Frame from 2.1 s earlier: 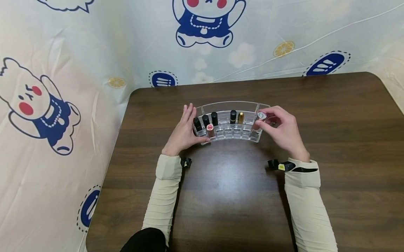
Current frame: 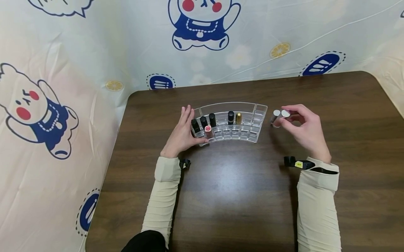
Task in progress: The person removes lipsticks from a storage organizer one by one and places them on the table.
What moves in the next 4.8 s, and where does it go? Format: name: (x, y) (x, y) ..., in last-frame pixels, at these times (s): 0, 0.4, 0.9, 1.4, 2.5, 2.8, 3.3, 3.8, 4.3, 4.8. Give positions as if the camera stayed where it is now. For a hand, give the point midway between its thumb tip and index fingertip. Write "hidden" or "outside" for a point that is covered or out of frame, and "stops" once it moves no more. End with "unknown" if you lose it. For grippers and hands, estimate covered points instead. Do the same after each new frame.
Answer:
pink lipstick with silver cap: (282, 118) (286, 117) (290, 118) (294, 117) (293, 118) stops
right hand: (276, 115) (280, 114) (285, 113) stops

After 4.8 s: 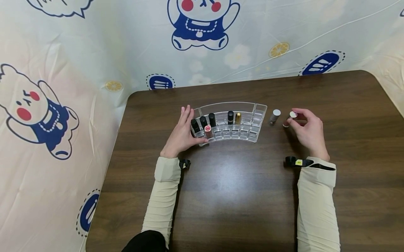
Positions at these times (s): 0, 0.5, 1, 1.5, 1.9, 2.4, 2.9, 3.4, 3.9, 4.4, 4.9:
right hand: (285, 114) (284, 115) (285, 116) (289, 112) (288, 107) (267, 109) (247, 117) (237, 117) (232, 117) stops

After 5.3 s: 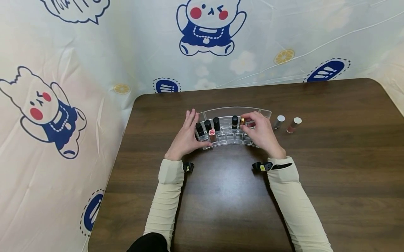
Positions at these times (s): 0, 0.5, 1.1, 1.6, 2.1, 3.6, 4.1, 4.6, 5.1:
slim gold lipstick: (242, 122) (242, 123) (242, 123) (243, 123) (243, 123) (252, 121) (265, 122) (282, 122) (299, 119)
right hand: (236, 122) (236, 123) (236, 123) (235, 123) (236, 123) (246, 118) (259, 118) (276, 119) (293, 115)

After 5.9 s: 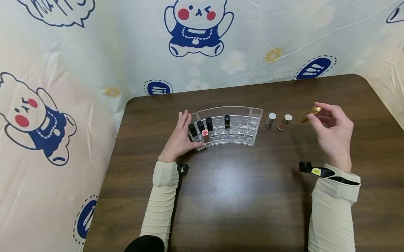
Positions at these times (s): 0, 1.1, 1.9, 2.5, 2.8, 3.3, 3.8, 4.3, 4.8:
slim gold lipstick: (311, 114) (319, 114) (313, 116) (311, 118) (309, 119) (307, 121) (305, 122) stops
right hand: (307, 109) (316, 109) (310, 111) (307, 113) (304, 114) (303, 116) (301, 118) stops

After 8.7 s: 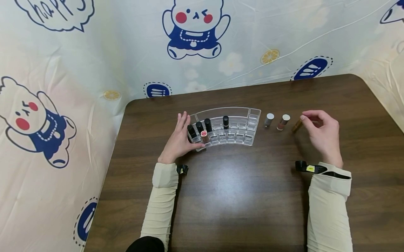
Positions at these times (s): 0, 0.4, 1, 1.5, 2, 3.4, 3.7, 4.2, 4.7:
right hand: (298, 115) (284, 117) (253, 121) (231, 124) (223, 121) (217, 121) stops

